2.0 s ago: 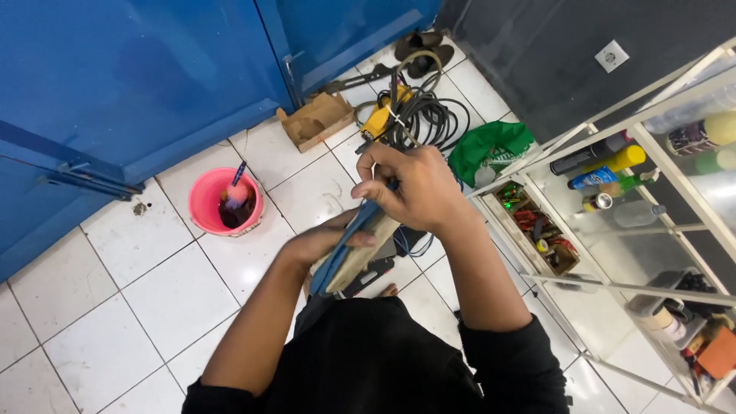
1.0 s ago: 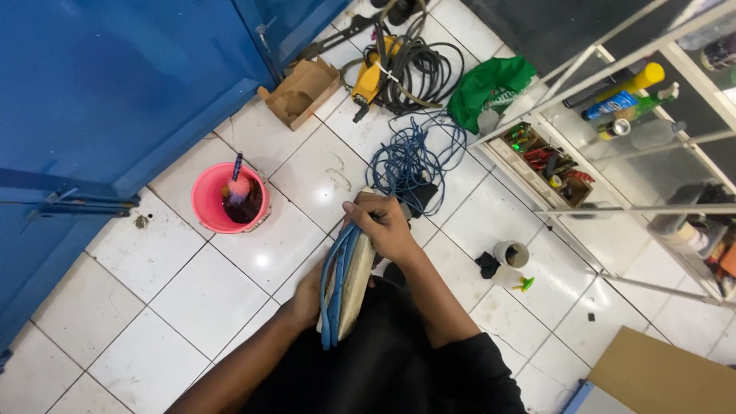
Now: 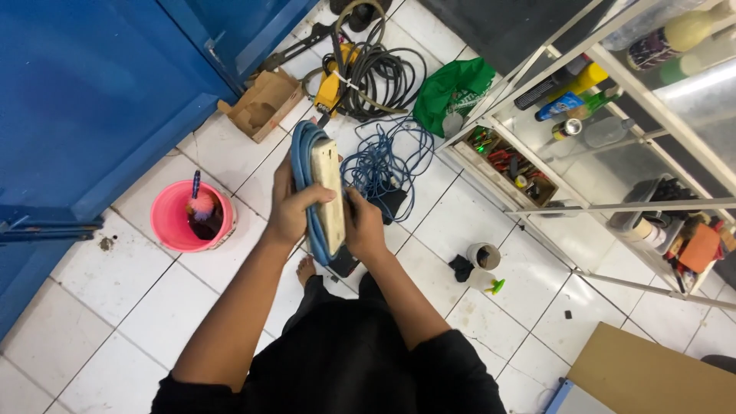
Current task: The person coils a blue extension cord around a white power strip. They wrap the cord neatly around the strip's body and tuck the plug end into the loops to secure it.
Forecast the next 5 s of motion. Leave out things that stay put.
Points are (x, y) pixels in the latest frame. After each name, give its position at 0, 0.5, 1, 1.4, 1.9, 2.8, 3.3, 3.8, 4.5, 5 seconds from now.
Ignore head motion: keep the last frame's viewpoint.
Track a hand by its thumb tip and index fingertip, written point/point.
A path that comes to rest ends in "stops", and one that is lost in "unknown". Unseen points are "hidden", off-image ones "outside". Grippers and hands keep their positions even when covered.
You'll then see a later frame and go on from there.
white power strip with blue cord: (322, 195) (153, 265) (308, 163) (321, 184) (344, 187) (394, 226) (416, 221) (429, 205) (440, 207) (406, 198)
left hand: (340, 188)/(326, 137) (307, 181)/(275, 133) (291, 148)/(279, 123) (277, 144)/(310, 147) (325, 116)/(338, 132) (374, 172)/(382, 188) (365, 180)/(372, 200) (404, 211)/(403, 211) (414, 275)/(404, 247) (386, 256)/(380, 244)
right hand: (341, 201)/(333, 196) (254, 255)/(246, 209) (341, 197)/(320, 196) (332, 215)/(310, 232) (387, 231)/(381, 193) (416, 212)/(419, 186) (409, 212)/(421, 190) (445, 196)/(440, 176) (458, 191)/(421, 192) (421, 188)/(395, 204)

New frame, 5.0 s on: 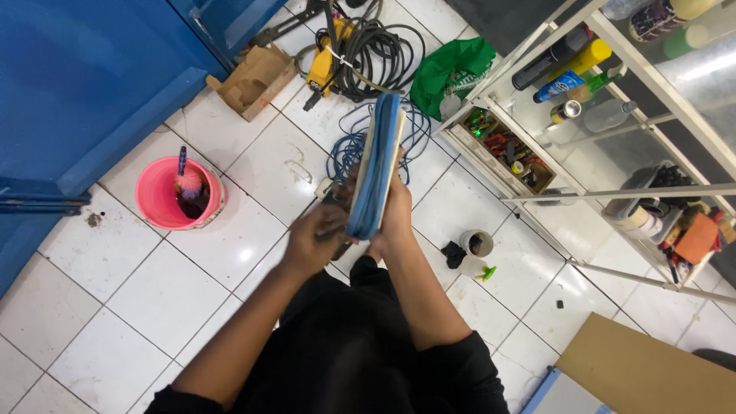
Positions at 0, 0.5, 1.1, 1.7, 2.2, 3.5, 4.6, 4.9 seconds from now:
white power strip with blue cord: (377, 167) (354, 188) (280, 132) (272, 69) outside (118, 172) (266, 186) (256, 223)
left hand: (356, 229)/(349, 216) (368, 241)/(378, 164) (224, 104)/(279, 106) outside unknown
right hand: (392, 154)/(364, 171) (378, 138)/(331, 163) (305, 175)/(308, 155) (264, 123)/(304, 71) (121, 136)/(97, 141) (320, 181)/(308, 184) (362, 151)/(342, 172) (343, 143)/(339, 156)

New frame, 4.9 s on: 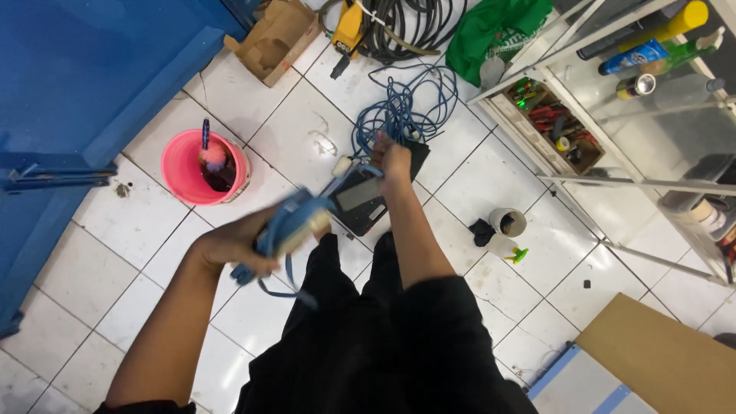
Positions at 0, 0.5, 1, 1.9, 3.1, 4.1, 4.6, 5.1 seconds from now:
white power strip with blue cord: (293, 228) (269, 149) (190, 264) (321, 153) (271, 206) (277, 197) (94, 328) (193, 365)
left hand: (279, 274)/(300, 215) (226, 160)/(311, 106) (169, 235)/(256, 220) (324, 171)/(335, 149) (288, 241)/(286, 148) (280, 243)/(288, 191) (90, 331)/(171, 312) outside
right hand: (381, 131)/(377, 147) (293, 234)/(294, 235) (369, 139)/(341, 162) (289, 230)/(305, 235) (372, 153)/(361, 135) (326, 275)/(322, 247) (387, 152)/(337, 161) (292, 182)/(302, 190)

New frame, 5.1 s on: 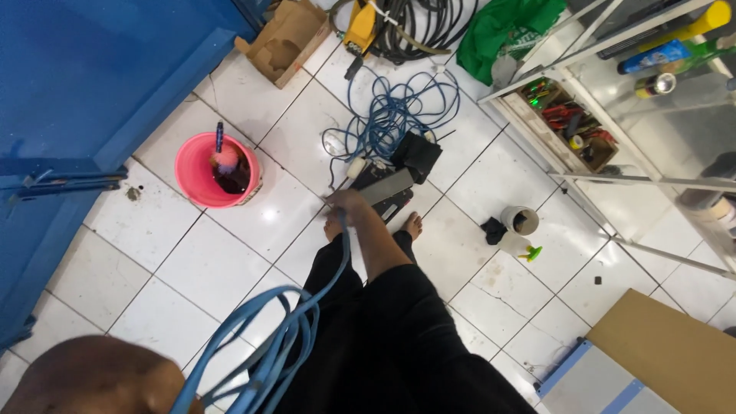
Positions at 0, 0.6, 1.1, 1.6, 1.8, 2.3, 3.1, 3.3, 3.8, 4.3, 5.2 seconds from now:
white power strip with blue cord: (247, 374) (346, 174) (451, 146) (471, 210) (463, 219) (458, 220) (403, 191) (401, 203) (382, 257) (407, 203) (414, 190)
left hand: outside/(64, 328) (354, 198)/(346, 144) (479, 165)/(449, 104) (481, 242)/(499, 180) (456, 254)/(478, 202) (458, 244)/(468, 202) (438, 184)/(423, 164) (418, 232)/(413, 182) (369, 305)/(403, 239) (399, 245)/(414, 183) (458, 177)/(426, 153)
right hand: (323, 187)/(331, 195) (417, 182)/(410, 152) (478, 190)/(462, 177) (437, 114)/(416, 147) (424, 126)/(422, 161) (411, 141)/(403, 140) (409, 228)/(405, 223) (440, 221)/(426, 220) (434, 161)/(425, 162) (696, 149)/(628, 115) (427, 219)/(430, 222)

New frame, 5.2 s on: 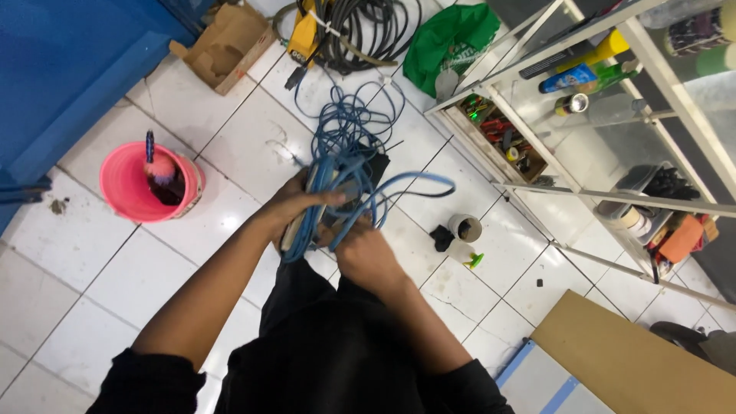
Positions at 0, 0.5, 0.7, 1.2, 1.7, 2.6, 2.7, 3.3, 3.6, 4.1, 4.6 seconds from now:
white power strip with blue cord: (306, 213) (254, 224) (241, 251) (218, 246) (244, 225) (293, 167) (320, 185) (327, 220) (281, 229) (331, 256) (370, 265)
left hand: (346, 200)/(327, 174) (263, 260)/(274, 203) (232, 291)/(259, 226) (233, 280)/(230, 226) (260, 252)/(270, 198) (259, 172)/(314, 134) (305, 212)/(353, 161) (338, 262)/(358, 195) (295, 250)/(309, 208) (349, 261)/(343, 240) (387, 259)/(383, 241)
right hand: (316, 242)/(322, 245) (403, 206)/(397, 224) (363, 190)/(367, 213) (324, 182)/(316, 180) (210, 295)/(199, 273) (275, 264)/(265, 248) (299, 265)/(292, 257) (361, 186)/(352, 188) (373, 226)/(376, 217) (370, 232)/(369, 222) (423, 234)/(431, 216)

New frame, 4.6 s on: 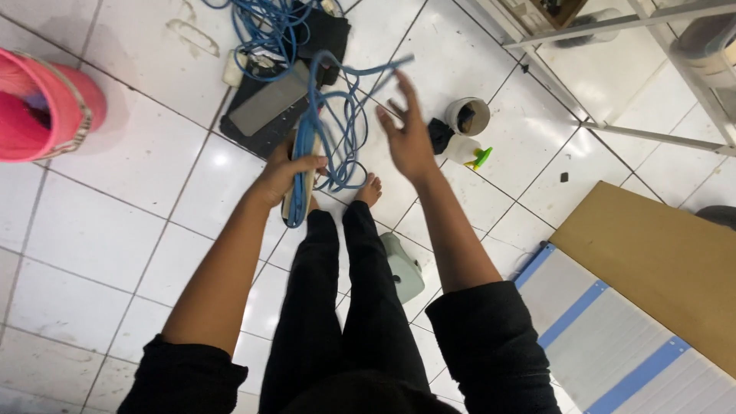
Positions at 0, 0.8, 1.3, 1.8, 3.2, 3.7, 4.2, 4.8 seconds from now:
white power strip with blue cord: (301, 173) (367, 157) (363, 128) (359, 138) (355, 226) (345, 209) (319, 190) (341, 188)
left hand: (324, 159)/(321, 133) (380, 149)/(368, 136) (366, 108)/(365, 101) (371, 121)/(364, 105) (357, 233)/(368, 208) (341, 212)/(345, 187) (318, 199)/(303, 169) (336, 212)/(346, 179)
right hand: (376, 108)/(390, 76) (374, 126)/(368, 100) (369, 134)/(367, 103) (360, 147)/(363, 114) (377, 194)/(377, 190) (355, 218)/(345, 196) (359, 218)/(359, 217) (366, 204)/(373, 194)

